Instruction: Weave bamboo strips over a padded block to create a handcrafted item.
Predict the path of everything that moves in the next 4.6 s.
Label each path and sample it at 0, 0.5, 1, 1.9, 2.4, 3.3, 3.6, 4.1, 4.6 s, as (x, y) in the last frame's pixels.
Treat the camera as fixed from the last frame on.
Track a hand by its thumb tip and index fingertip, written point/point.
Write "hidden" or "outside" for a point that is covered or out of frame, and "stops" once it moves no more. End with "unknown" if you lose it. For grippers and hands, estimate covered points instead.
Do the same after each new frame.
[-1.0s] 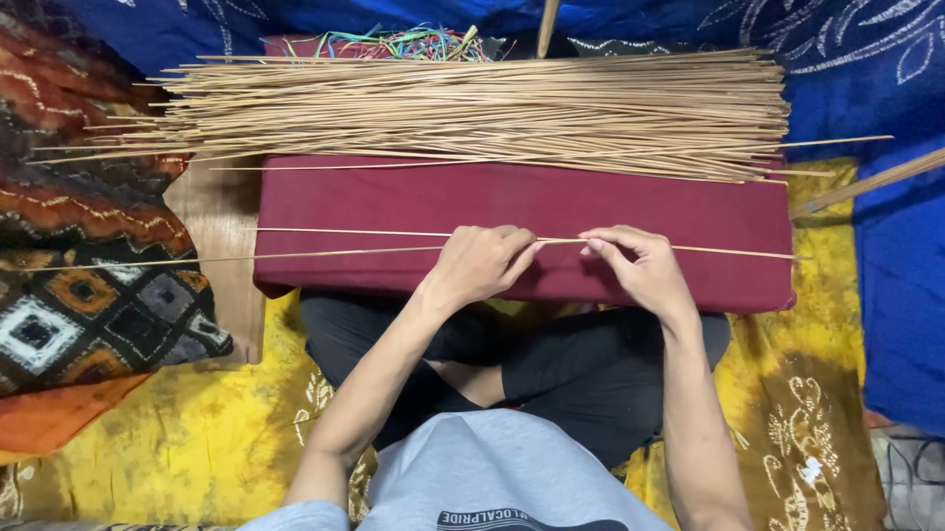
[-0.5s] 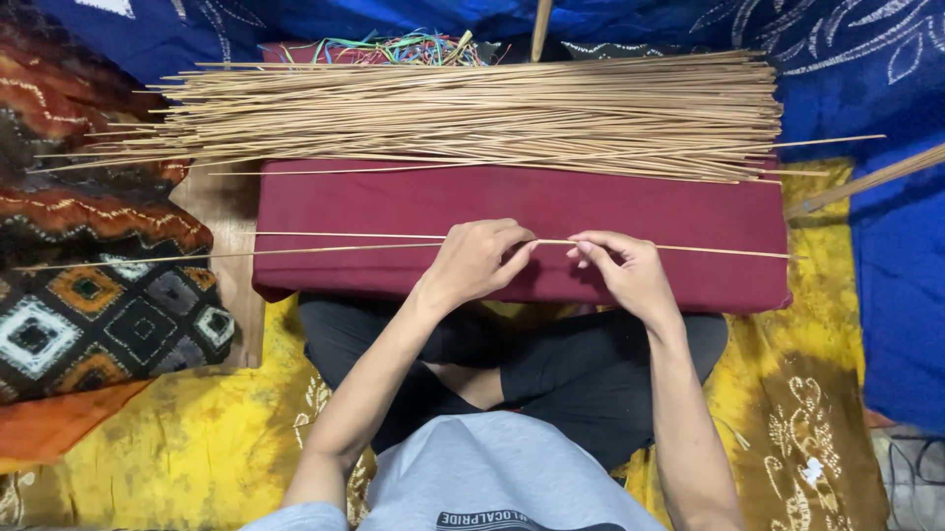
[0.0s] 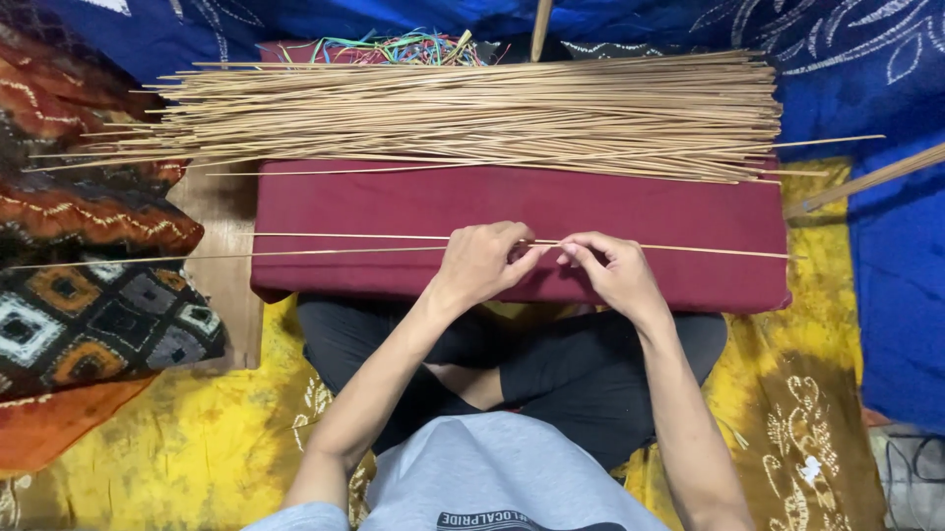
long thin bamboo strip: (314, 251) (312, 257) (317, 264) (327, 243) (396, 245) (475, 235) (504, 230) (511, 213) (508, 221)
left hand: (541, 249)/(527, 245) (539, 243)/(529, 243) (529, 246)/(530, 245) (528, 250)/(531, 248) (512, 245)/(517, 244) (504, 241)/(509, 239) (501, 239)/(506, 235) (498, 216)/(497, 210) (506, 227)/(486, 221)
right hand: (568, 247)/(558, 245) (558, 247)/(549, 248) (574, 236)/(568, 237) (545, 251)/(537, 243) (553, 244)/(545, 234) (548, 242)/(539, 233) (551, 237)/(546, 229) (554, 219)/(548, 214) (549, 227)/(547, 221)

